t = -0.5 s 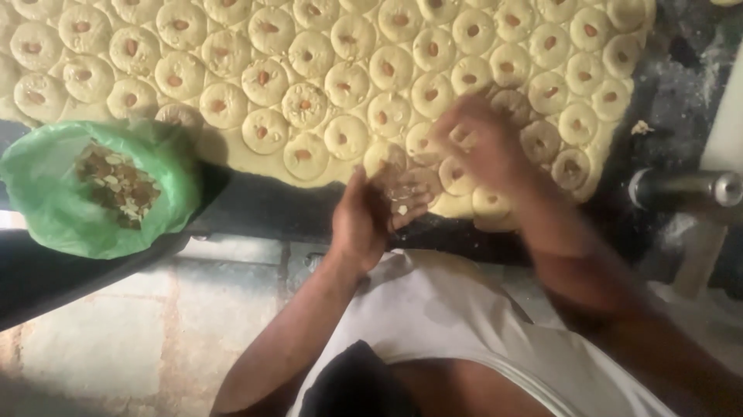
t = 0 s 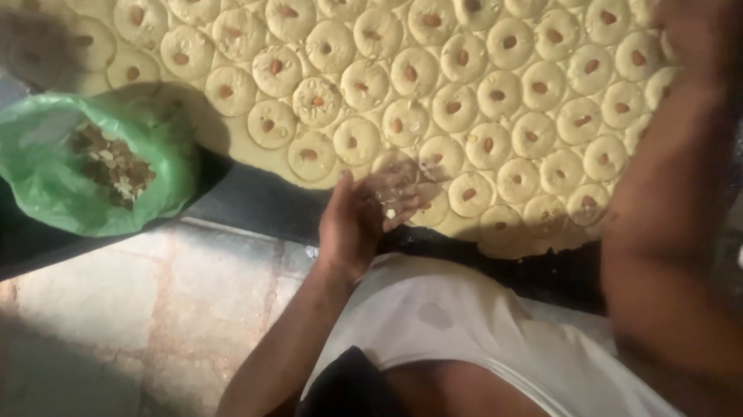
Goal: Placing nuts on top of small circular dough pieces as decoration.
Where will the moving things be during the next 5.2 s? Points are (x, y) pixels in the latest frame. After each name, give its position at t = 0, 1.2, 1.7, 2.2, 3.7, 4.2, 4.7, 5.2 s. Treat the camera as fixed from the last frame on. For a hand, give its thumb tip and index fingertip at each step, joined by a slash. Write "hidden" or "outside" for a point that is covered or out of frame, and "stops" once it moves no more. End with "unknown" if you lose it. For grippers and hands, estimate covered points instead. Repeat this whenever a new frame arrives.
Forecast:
small handful of sliced nuts: (394, 205) (385, 229) (385, 214) (381, 216) (349, 213) hidden hidden hidden
left hand: (344, 171)/(398, 178) (350, 188)/(391, 189) (341, 175)/(392, 183) (322, 180)/(394, 181) (280, 205)/(339, 196) (198, 186)/(233, 194) (87, 114)/(90, 100) (191, 140)/(183, 131)
right hand: (643, 11)/(653, 3) (394, 223)/(392, 215) (718, 49)/(722, 32) unknown

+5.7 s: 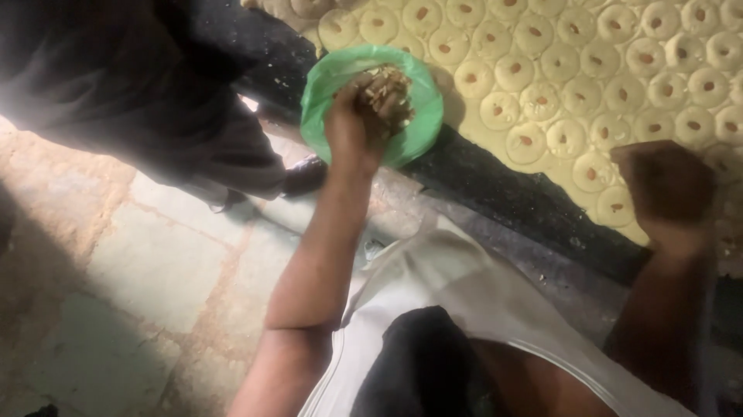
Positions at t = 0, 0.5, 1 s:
handful of sliced almonds: (384, 96) (419, 130) (496, 209)
left hand: (354, 80)/(377, 74) (406, 108)/(422, 105) (485, 190)/(504, 193)
right hand: (631, 159)/(624, 164) (572, 187)/(570, 183) (507, 229)/(504, 213)

